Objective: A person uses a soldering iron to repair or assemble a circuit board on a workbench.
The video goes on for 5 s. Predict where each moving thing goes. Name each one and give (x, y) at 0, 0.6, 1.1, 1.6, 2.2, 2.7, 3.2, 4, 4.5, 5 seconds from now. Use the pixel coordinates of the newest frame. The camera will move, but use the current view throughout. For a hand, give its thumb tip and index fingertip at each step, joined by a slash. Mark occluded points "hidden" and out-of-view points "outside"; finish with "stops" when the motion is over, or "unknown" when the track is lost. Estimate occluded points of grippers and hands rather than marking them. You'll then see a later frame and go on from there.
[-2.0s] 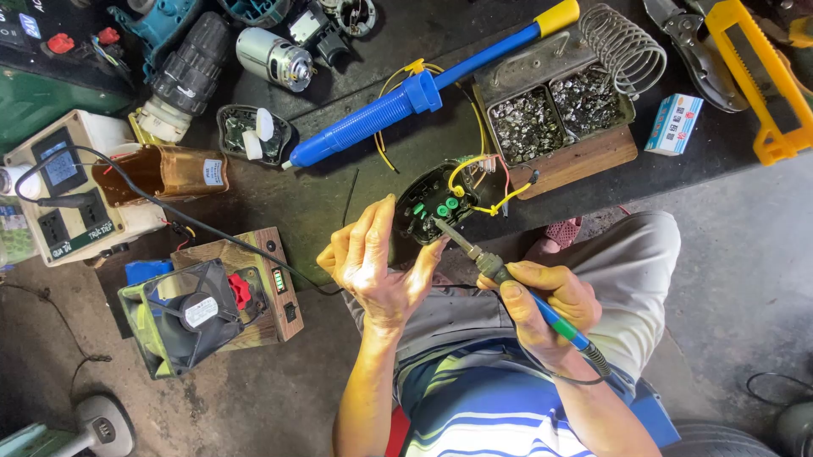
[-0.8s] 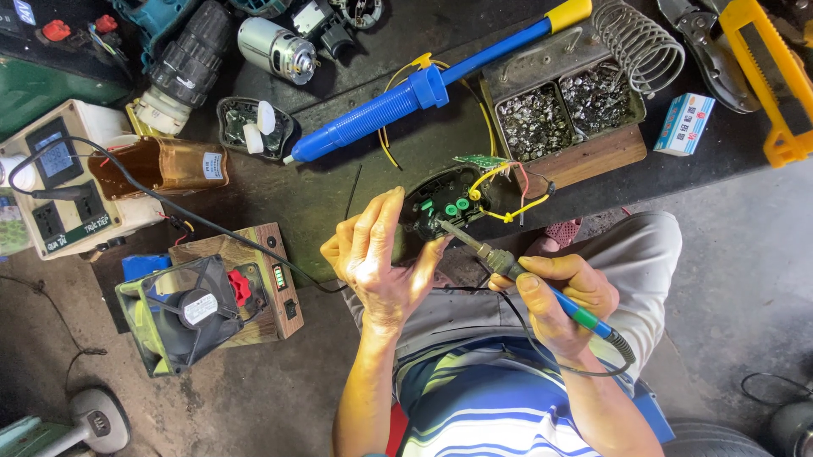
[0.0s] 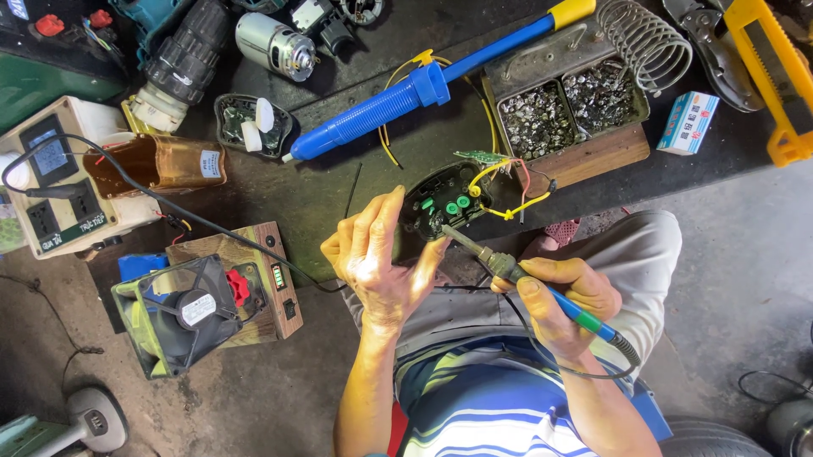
blue-handled soldering iron: (536, 287) (537, 286) (537, 285) (536, 289) (536, 286) (534, 283) (540, 281) (540, 319) (504, 316) (506, 310)
left hand: (449, 237)/(403, 191) (451, 235)/(402, 190) (453, 236)/(403, 192) (454, 234)/(402, 192) (451, 236)/(403, 194) (448, 230)/(404, 196) (447, 234)/(401, 195) (440, 236)/(395, 206) stops
right hand: (517, 283)/(522, 266) (524, 283)/(526, 267) (525, 283)/(528, 268) (524, 287)/(530, 271) (524, 286)/(531, 272) (524, 283)/(526, 269) (530, 281)/(532, 266) (530, 316)/(544, 299) (492, 310)/(509, 304) (494, 309)/(509, 300)

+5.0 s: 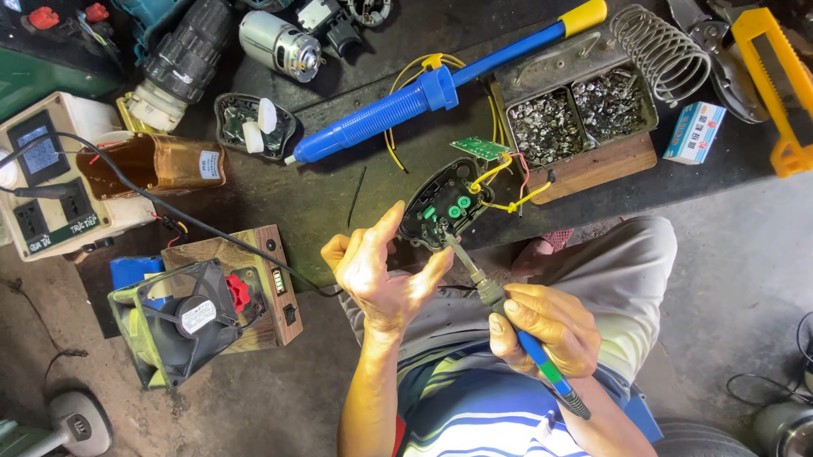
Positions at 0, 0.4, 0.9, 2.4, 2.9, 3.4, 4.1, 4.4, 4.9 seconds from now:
blue-handled soldering iron: (512, 319) (508, 315) (510, 314) (528, 302) (527, 307) (524, 318) (585, 344) stops
thin black strip: (357, 196) (357, 196) (357, 196) (357, 196) (357, 196) (357, 196) (373, 214) (392, 256) hidden
left hand: (451, 248)/(398, 209) (453, 249)/(400, 209) (453, 250)/(399, 207) (460, 244)/(405, 208) (455, 250)/(402, 209) (448, 255)/(404, 212) (384, 266)/(361, 230) (369, 281)/(374, 273) (404, 294)/(408, 293)
right hand: (500, 317)/(515, 308) (495, 313)/(510, 304) (496, 312)/(513, 303) (514, 298)/(525, 287) (519, 304)/(530, 292) (518, 320)/(524, 301) (589, 341)/(599, 331) (590, 348)/(595, 333) (583, 343)/(584, 328)

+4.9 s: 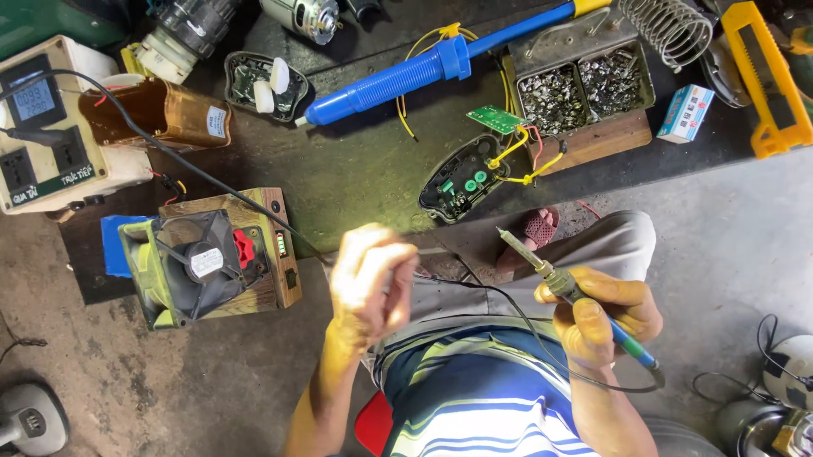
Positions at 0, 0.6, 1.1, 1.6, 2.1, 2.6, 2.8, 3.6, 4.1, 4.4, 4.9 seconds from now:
blue-handled soldering iron: (581, 300) (600, 299) (619, 283) (640, 253) (616, 246) (597, 245) stops
black housing with circuit board and wires: (464, 178) (464, 185) (464, 187) (465, 190) (469, 191) stops
left hand: (411, 254)/(415, 251) (448, 234)/(454, 232) (445, 224)/(434, 227) (437, 219)/(424, 220) stops
right hand: (581, 301)/(581, 292) (601, 301)/(601, 291) (607, 277)/(611, 264) (616, 244)/(631, 230) (585, 229)/(601, 221) (561, 232)/(578, 222) (566, 230)/(585, 218) (569, 228)/(586, 220) (568, 232)/(585, 221) stops

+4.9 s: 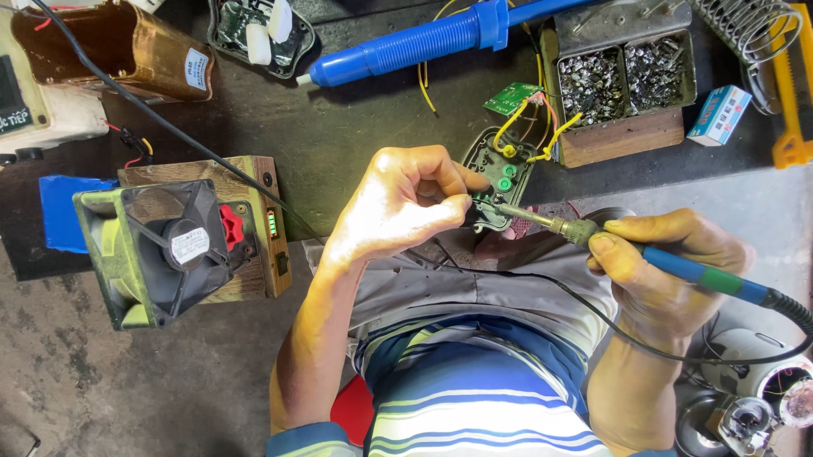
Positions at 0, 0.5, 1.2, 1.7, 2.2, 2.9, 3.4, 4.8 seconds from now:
blue-handled soldering iron: (630, 249) (632, 253) (628, 245) (628, 246) (627, 247) (636, 256) (584, 341) (585, 320)
black housing with circuit board and wires: (495, 179) (496, 178) (495, 178) (494, 180) (489, 182) (490, 180) (526, 196) (534, 189)
left hand: (462, 208)/(455, 206) (463, 207)/(456, 207) (462, 208)/(455, 209) (459, 211)/(455, 210) (453, 210)/(449, 212) (456, 210)/(448, 211) (513, 244)/(504, 247) (512, 236)/(506, 240)
right hand: (600, 235)/(619, 225) (602, 242)/(621, 230) (601, 231)/(616, 224) (600, 232)/(615, 225) (602, 230)/(616, 228) (620, 247)/(633, 240) (571, 329)/(597, 330) (568, 304)/(591, 304)

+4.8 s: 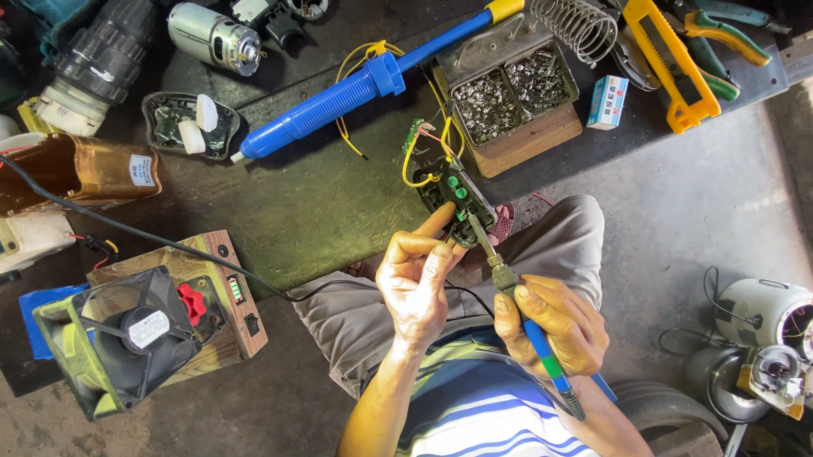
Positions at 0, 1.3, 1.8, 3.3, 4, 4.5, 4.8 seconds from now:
blue-handled soldering iron: (520, 308) (539, 299) (549, 303) (529, 303) (528, 301) (536, 303) (535, 296)
right hand: (503, 297)/(521, 293) (524, 288)/(543, 283) (532, 286)/(553, 283) (510, 294)/(531, 287) (510, 295)/(528, 288) (517, 294)/(536, 289) (517, 285)/(535, 282)

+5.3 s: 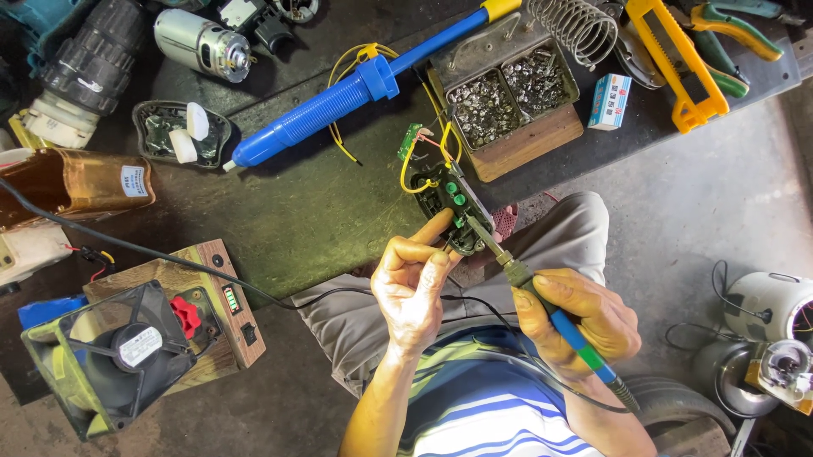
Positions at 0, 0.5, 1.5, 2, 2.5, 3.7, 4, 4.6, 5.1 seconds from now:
blue-handled soldering iron: (540, 301) (534, 305) (538, 305) (542, 301) (576, 309) (588, 242) (567, 236) stops
black housing with circuit board and wires: (451, 208) (450, 207) (450, 208) (449, 208) (449, 209) (416, 201) stops
left hand: (447, 254)/(440, 261) (440, 256)/(437, 259) (440, 256)/(437, 260) (439, 256)/(437, 261) (438, 258)/(436, 264) (404, 235)/(403, 240) (403, 233)/(401, 239) (405, 229)/(402, 236) (407, 227)/(404, 234)
right hand: (521, 290)/(540, 283) (517, 296)/(535, 293) (521, 292)/(540, 288) (523, 287)/(544, 282) (559, 292)/(576, 287) (568, 238)/(576, 218) (541, 232)/(552, 212) stops

